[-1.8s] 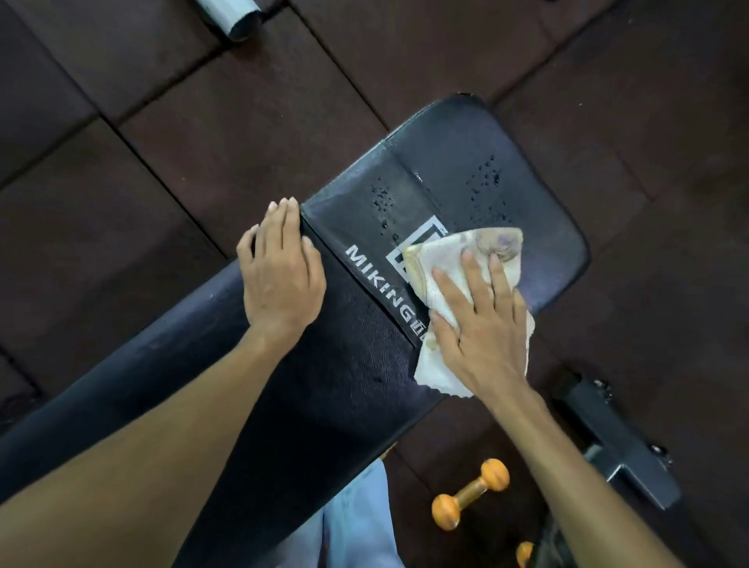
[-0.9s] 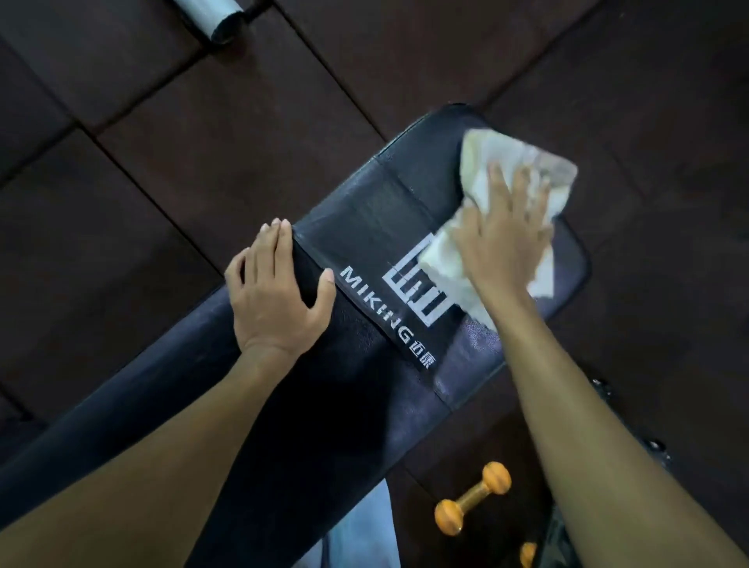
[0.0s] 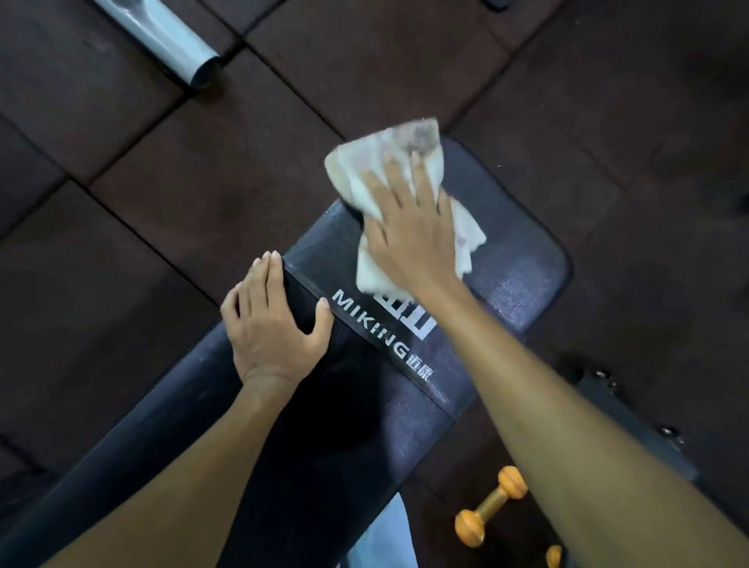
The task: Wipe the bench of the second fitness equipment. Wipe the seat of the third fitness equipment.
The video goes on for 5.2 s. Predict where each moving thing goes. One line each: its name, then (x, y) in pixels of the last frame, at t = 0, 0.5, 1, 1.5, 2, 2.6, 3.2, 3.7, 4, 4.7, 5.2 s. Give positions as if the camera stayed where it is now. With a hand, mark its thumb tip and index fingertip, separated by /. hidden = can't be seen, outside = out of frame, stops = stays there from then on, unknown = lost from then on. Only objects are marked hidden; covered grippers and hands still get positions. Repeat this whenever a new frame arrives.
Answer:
white stained cleaning cloth: (400, 201) (440, 178) (508, 310) (446, 258) (398, 422) hidden hidden hidden hidden hidden hidden
left hand: (317, 296)/(268, 254) (315, 294)/(267, 255) (313, 295)/(267, 257) (316, 297)/(270, 258) (250, 428)/(238, 365) unknown
right hand: (373, 219)/(371, 181) (409, 166)/(421, 127) (485, 325)/(486, 283) (421, 286)/(406, 249) (378, 420)/(364, 384) unknown

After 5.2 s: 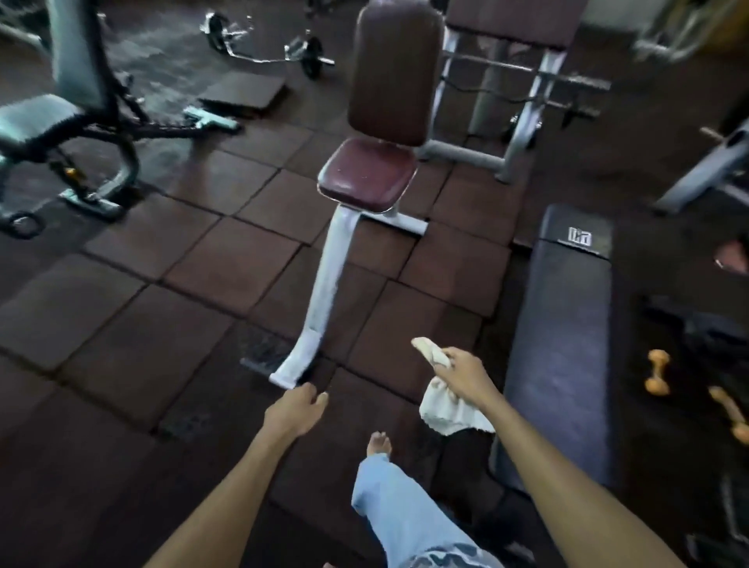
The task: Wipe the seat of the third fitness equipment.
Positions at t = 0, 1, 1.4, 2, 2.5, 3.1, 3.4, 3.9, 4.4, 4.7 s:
white stained cleaning cloth: (448, 391) (452, 196) (414, 151) (386, 158) (363, 151) (361, 150) (368, 152) (385, 158) (363, 155) (345, 152)
left hand: (325, 393)/(315, 404) (400, 185)/(392, 196) (380, 163)/(376, 175) (359, 176)/(342, 182) (356, 180)/(341, 181) (355, 182)/(340, 180) (355, 182)/(341, 180) (356, 182)/(341, 180) (357, 181)/(341, 184) (367, 189)/(352, 192)
right hand: (438, 367)/(432, 366) (446, 183)/(444, 188) (405, 139)/(404, 149) (385, 164)/(375, 162) (356, 158)/(349, 153) (357, 155)/(348, 151) (361, 156)/(353, 152) (384, 165)/(372, 162) (365, 163)/(351, 162) (333, 155)/(327, 149)

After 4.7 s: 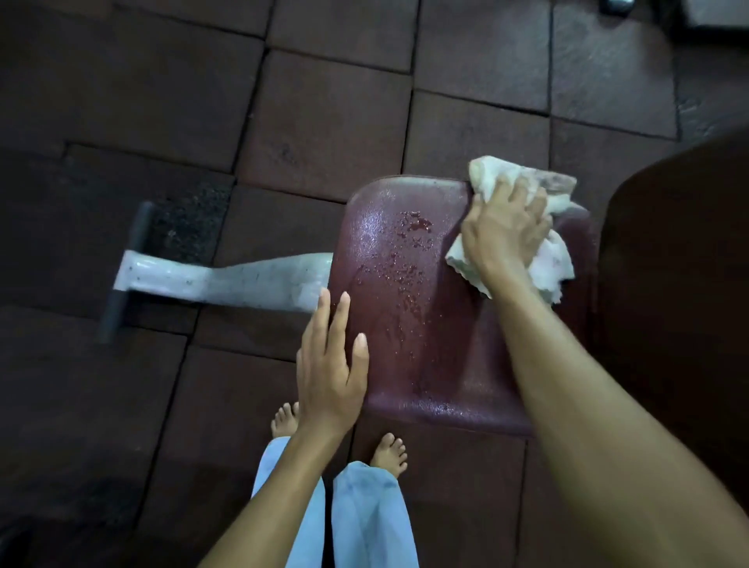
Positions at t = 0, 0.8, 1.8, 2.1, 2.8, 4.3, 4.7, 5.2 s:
white stained cleaning cloth: (513, 225) (448, 306) (446, 349) (425, 335) (384, 368) (476, 362) (470, 378) (463, 362)
left hand: (361, 333)/(345, 292) (355, 340)/(309, 315) (358, 207)/(363, 187) (391, 204)/(414, 179) (386, 201)/(417, 177) (381, 207)/(409, 182) stops
right hand: (482, 195)/(505, 172) (428, 332)/(407, 289) (424, 364)/(409, 319) (389, 305)/(420, 278) (356, 366)/(374, 331) (474, 313)/(513, 306) (454, 341)/(493, 334) (453, 333)/(477, 314)

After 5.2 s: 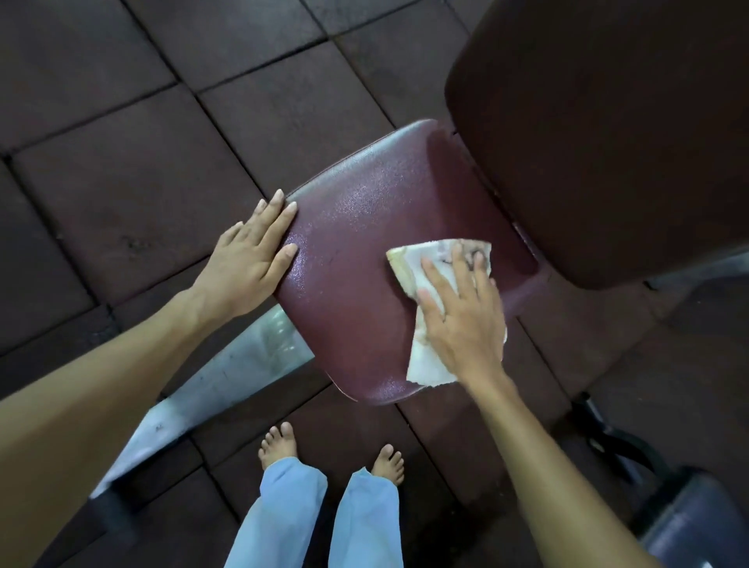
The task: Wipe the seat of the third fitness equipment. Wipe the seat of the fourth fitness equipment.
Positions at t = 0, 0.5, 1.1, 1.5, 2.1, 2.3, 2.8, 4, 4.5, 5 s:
white stained cleaning cloth: (446, 305) (402, 290) (417, 235) (411, 264) (299, 304) outside hidden hidden outside outside
left hand: (290, 245)/(291, 204) (283, 259)/(263, 219) (325, 358)/(283, 318) (288, 424)/(243, 383) (160, 462)/(108, 385) outside unknown
right hand: (424, 292)/(425, 262) (367, 287)/(367, 256) (388, 231)/(387, 216) (359, 269)/(370, 225) (244, 305)/(252, 272) outside unknown

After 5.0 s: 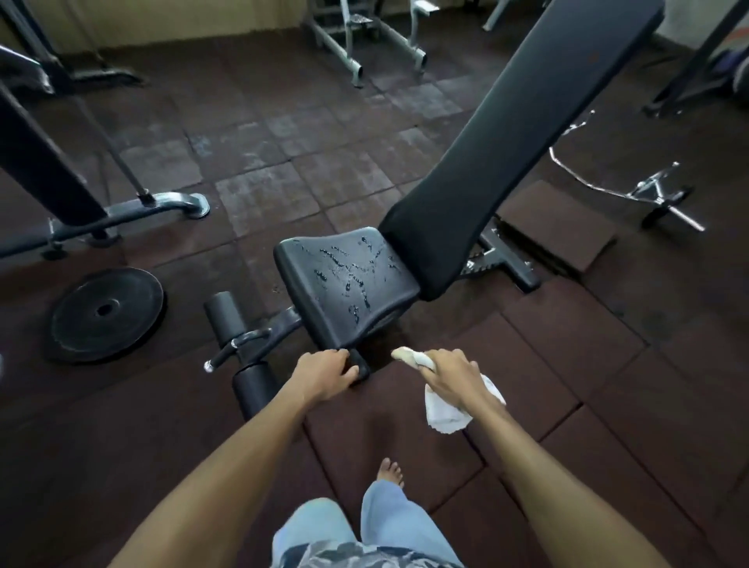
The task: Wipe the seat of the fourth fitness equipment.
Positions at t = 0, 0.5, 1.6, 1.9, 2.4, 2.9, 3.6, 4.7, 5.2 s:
white stained cleaning cloth: (449, 390) (425, 279) (387, 279) (381, 261) (362, 247) (359, 246) (348, 258) (310, 246) (289, 254)
left hand: (357, 364)/(344, 363) (359, 281)/(349, 284) (335, 300)/(321, 286) (335, 300)/(322, 286) (334, 299)/(322, 286) (333, 301)/(321, 286) (331, 301)/(322, 287) stops
right hand: (424, 360)/(425, 374) (406, 273)/(408, 275) (381, 289)/(373, 274) (370, 264)/(368, 252) (352, 252)/(347, 241) (347, 251)/(344, 239) (346, 264)/(334, 256) (303, 251)/(295, 245) (279, 265)/(274, 265)

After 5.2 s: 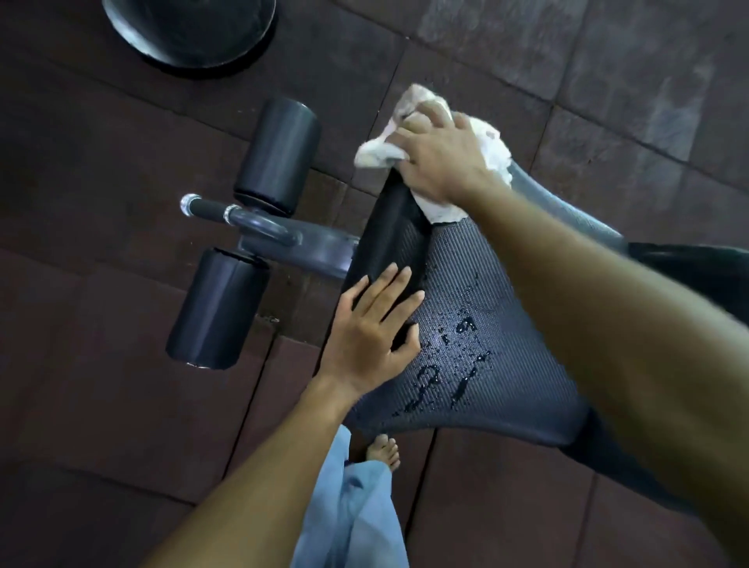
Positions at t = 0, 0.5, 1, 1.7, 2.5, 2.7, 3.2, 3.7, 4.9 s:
white stained cleaning cloth: (435, 152) (431, 273) (448, 384) (489, 363) (412, 362) (397, 335) (411, 346) (393, 346) (495, 356)
left hand: (410, 322)/(416, 293) (342, 400)/(336, 367) (344, 413)/(336, 379) (394, 254)/(398, 222) (417, 231)/(453, 186) (416, 234)/(451, 186) (417, 234)/(454, 187) (417, 233)/(453, 187) (424, 235)/(455, 180)
right hand: (398, 160)/(394, 147) (406, 301)/(391, 262) (436, 415)/(412, 375) (457, 361)/(484, 321) (403, 332)/(446, 315) (372, 297)/(409, 274) (406, 304)/(444, 300) (389, 303)/(426, 302) (454, 312)/(505, 316)

